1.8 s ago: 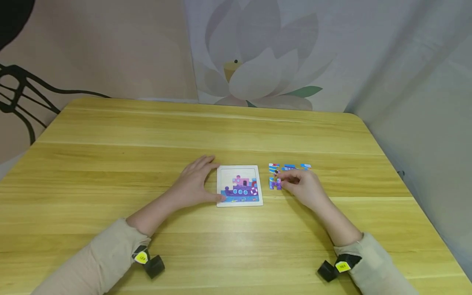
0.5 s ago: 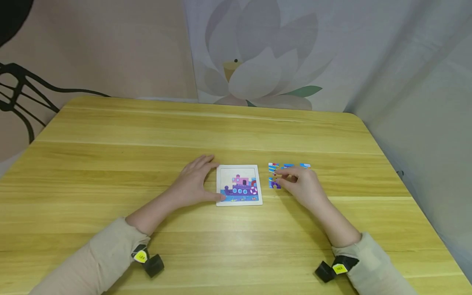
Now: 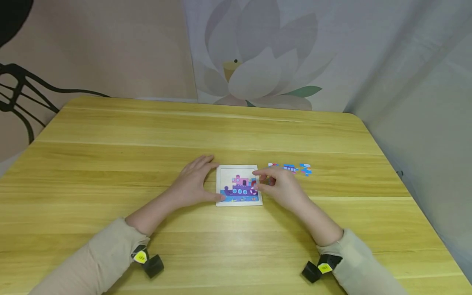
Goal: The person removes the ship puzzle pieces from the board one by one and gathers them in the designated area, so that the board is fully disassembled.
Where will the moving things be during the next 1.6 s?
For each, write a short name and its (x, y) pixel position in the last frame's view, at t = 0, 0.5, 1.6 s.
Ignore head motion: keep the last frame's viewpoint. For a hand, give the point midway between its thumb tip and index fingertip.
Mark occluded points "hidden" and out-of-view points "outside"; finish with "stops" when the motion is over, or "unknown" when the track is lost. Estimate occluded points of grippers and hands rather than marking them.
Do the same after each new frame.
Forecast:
right hand: (249, 181) (235, 183) (234, 183)

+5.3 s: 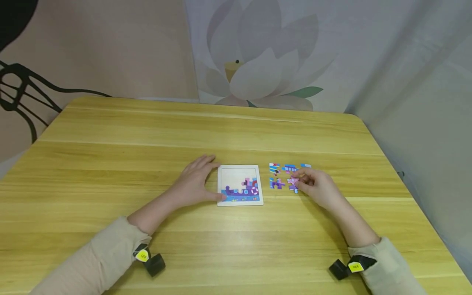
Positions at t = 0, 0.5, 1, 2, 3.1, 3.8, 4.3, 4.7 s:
right hand: (289, 181) (290, 182) (284, 178) (252, 182) (250, 184) (250, 184) (250, 181) (254, 179)

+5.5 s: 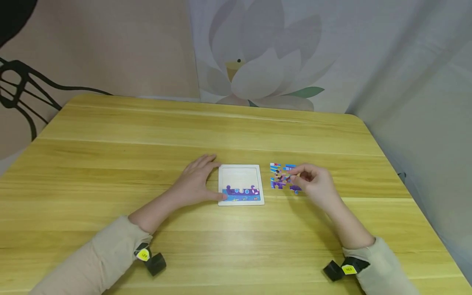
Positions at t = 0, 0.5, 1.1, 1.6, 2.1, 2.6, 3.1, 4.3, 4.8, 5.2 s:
pink, purple and teal edge puzzle piece: (286, 179) (304, 179) (312, 182) (312, 186) stops
right hand: (286, 177) (305, 177) (313, 178) (310, 180) (309, 182) (308, 182) (308, 181) (311, 177) (302, 174) (288, 176)

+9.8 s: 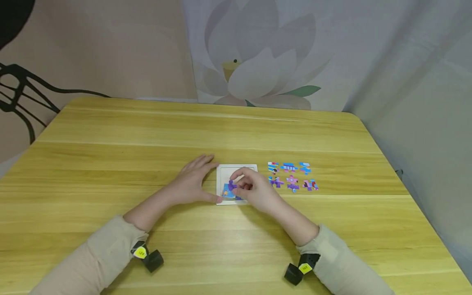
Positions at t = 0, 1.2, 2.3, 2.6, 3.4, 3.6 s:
blue corner puzzle piece with ship bow: (230, 191) (265, 192) (277, 196) (277, 196) (274, 197) hidden
right hand: (227, 186) (263, 189) (275, 195) (275, 196) (268, 192) unknown

